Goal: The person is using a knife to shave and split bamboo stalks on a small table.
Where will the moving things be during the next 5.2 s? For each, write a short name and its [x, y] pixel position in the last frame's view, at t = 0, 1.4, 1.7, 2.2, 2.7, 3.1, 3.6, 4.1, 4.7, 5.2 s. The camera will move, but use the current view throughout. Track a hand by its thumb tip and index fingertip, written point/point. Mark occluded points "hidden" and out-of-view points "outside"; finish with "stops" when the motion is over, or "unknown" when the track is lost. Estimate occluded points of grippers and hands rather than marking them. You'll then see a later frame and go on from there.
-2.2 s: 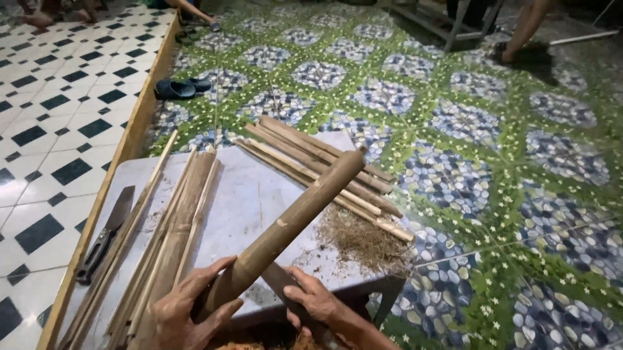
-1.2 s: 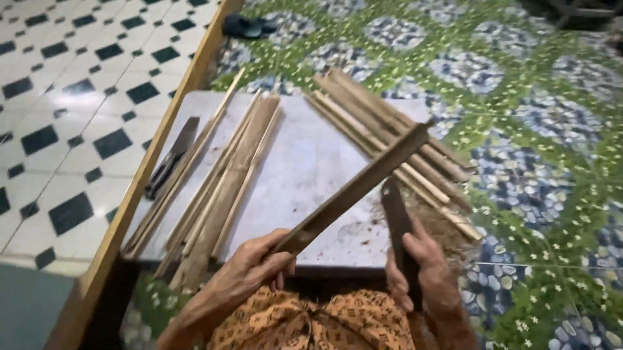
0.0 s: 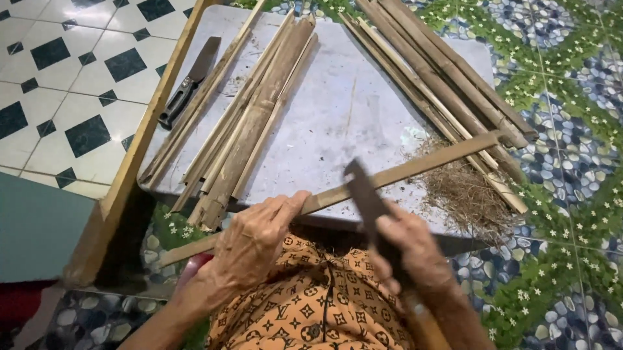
wide split bamboo slat: [329, 197] [333, 213] [300, 235] [269, 258] [272, 260] [258, 272] [249, 249] [281, 241] [257, 226] [282, 232]
cleaver knife with wooden handle: [389, 251] [353, 282] [357, 277] [353, 274] [333, 288] [338, 287] [396, 244] [377, 246] [406, 236] [391, 235]
left hand: [280, 214]/[302, 187] [292, 252]/[300, 230] [286, 260]/[277, 258] [241, 293]/[241, 285] [253, 288]/[246, 283] [229, 311]/[226, 305] [220, 295]/[217, 283] [253, 271]/[249, 263] [228, 276]/[223, 267] [265, 257]/[257, 234]
right hand: [380, 219]/[361, 217] [336, 247]/[318, 239] [338, 247]/[318, 233] [339, 246]/[322, 229] [318, 266]/[299, 258] [320, 264]/[302, 262] [383, 215]/[373, 228] [368, 220]/[355, 230] [399, 201]/[381, 205] [388, 206]/[368, 190]

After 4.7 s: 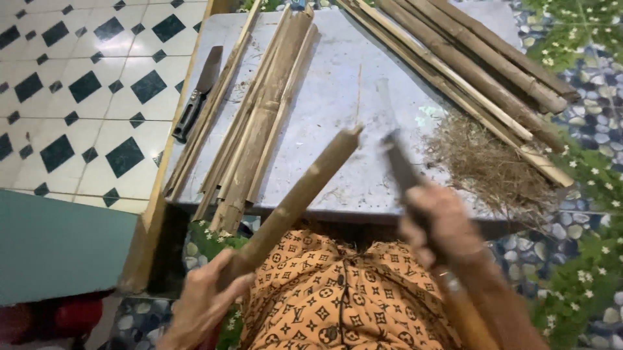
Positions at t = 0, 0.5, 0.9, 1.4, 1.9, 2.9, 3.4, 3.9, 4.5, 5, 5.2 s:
wide split bamboo slat: [274, 227] [298, 230] [283, 226] [305, 215] [278, 214] [289, 228] [300, 227] [282, 246] [297, 231] [278, 241] [267, 225]
cleaver knife with wooden handle: [423, 224] [407, 224] [451, 211] [375, 258] [445, 209] [448, 214] [379, 250] [473, 194] [378, 254] [474, 199] [442, 215]
left hand: [250, 278]/[246, 270] [283, 257]/[273, 236] [263, 265]/[249, 252] [286, 226]/[287, 221] [265, 242]/[251, 237] [272, 265]/[264, 260] [281, 266]/[272, 265] [254, 295]/[258, 264] [284, 259]/[270, 252] [254, 287]/[250, 267] [244, 266]/[236, 244]
right hand: [412, 187]/[394, 194] [399, 194]/[378, 179] [445, 173]/[425, 175] [356, 230]/[336, 228] [440, 172]/[432, 180] [443, 177]/[427, 189] [364, 225]/[344, 222] [471, 165]/[460, 165] [365, 229]/[346, 229] [463, 173]/[458, 182] [438, 183]/[422, 182]

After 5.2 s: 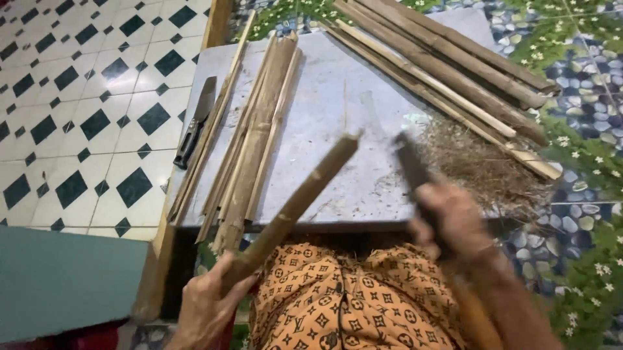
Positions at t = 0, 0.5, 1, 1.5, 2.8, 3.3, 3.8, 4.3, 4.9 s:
wide split bamboo slat: [268, 240] [286, 244] [293, 222] [296, 237] [294, 241] [290, 241] [302, 234] [301, 250] [317, 222]
cleaver knife with wooden handle: [431, 216] [405, 223] [379, 255] [360, 270] [373, 252] [451, 195] [366, 261] [442, 203] [362, 254]
left hand: [248, 282]/[240, 261] [269, 268]/[260, 258] [280, 265]/[289, 254] [290, 269]/[300, 247] [272, 282]/[284, 234] [265, 285]/[268, 240] [295, 262]/[293, 245] [280, 283]/[283, 271] [299, 245]/[295, 234]
right hand: [423, 185]/[409, 186] [393, 192]/[374, 188] [362, 225]/[344, 214] [338, 249]/[325, 251] [357, 225]/[334, 216] [442, 161]/[426, 168] [349, 236]/[327, 217] [428, 174]/[424, 190] [343, 227]/[331, 234]

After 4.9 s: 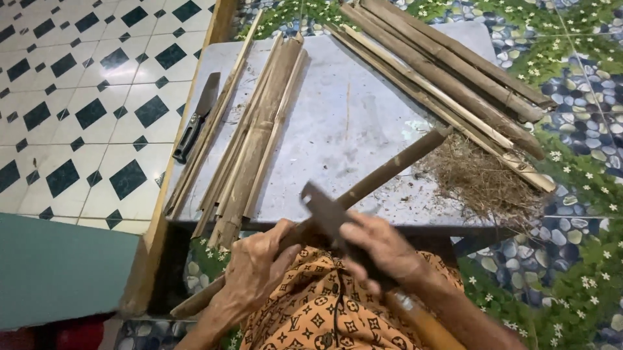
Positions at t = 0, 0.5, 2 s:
wide split bamboo slat: [316, 222] [285, 236] [300, 230]
cleaver knife with wooden handle: [360, 255] [463, 197] [382, 242]
left hand: [297, 244]/[293, 233] [275, 262]/[265, 251] [286, 254]/[278, 244]
right hand: [343, 228]/[330, 234] [458, 162]/[444, 172] [366, 216]/[350, 216]

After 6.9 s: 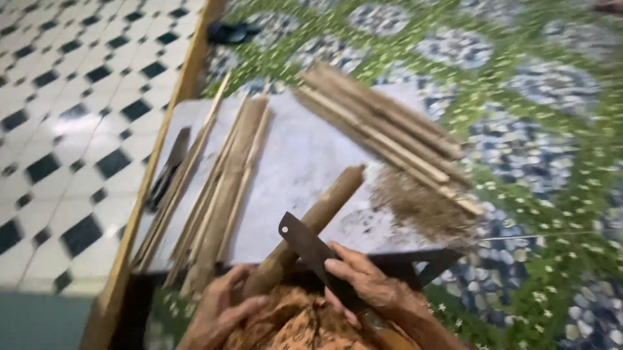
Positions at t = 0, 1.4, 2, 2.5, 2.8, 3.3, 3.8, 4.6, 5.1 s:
wide split bamboo slat: [287, 253] [289, 252] [293, 245] [287, 244] [301, 237] [304, 245] [284, 232] [298, 227] [304, 229]
cleaver knife with wooden handle: [341, 286] [329, 277] [345, 272] [353, 262] [316, 287] [314, 290] [347, 264] [316, 289] [317, 282]
left hand: [267, 297]/[264, 275] [265, 293]/[267, 264] [259, 290]/[263, 250] [261, 287]/[263, 251] [265, 287]/[268, 251] [267, 288]/[273, 255] [264, 286]/[259, 252] [277, 271]/[281, 258] [267, 257]/[285, 258]
right hand: [323, 263]/[316, 261] [317, 260]/[306, 244] [331, 247]/[318, 238] [348, 244]/[345, 247] [311, 274]/[293, 266] [312, 274]/[296, 262] [331, 243]/[321, 225] [299, 272]/[288, 246] [316, 272]/[313, 244]

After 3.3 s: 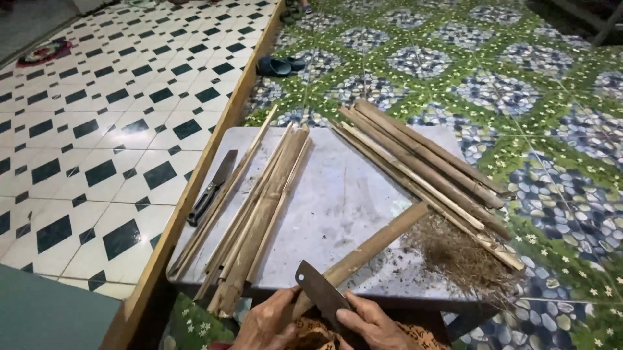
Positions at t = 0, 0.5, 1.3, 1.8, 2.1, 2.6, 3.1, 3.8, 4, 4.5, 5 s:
wide split bamboo slat: [336, 275] [319, 260] [334, 256] [340, 259] [344, 255] [324, 267] [340, 263] [323, 280] [321, 283] [293, 273] [305, 286]
cleaver knife with wooden handle: [343, 323] [380, 299] [347, 320] [347, 314] [356, 315] [339, 331] [352, 320] [379, 296] [378, 299] [415, 281] [381, 295]
left hand: [297, 314]/[304, 282] [298, 310]/[293, 277] [311, 297]/[315, 285] [304, 282]/[319, 285] [308, 302]/[320, 297] [301, 294]/[308, 294] [305, 301]/[312, 291] [295, 305]/[302, 304] [292, 307]/[301, 306] [276, 299]/[285, 296] [294, 305]/[299, 297]
right hand: [342, 306]/[326, 292] [365, 275]/[355, 257] [332, 300]/[321, 274] [347, 304]/[344, 276] [351, 302]/[346, 271] [334, 315]/[315, 302] [346, 307]/[322, 296] [372, 284]/[357, 268] [373, 284]/[358, 272] [411, 258]/[400, 261] [372, 276]/[369, 261]

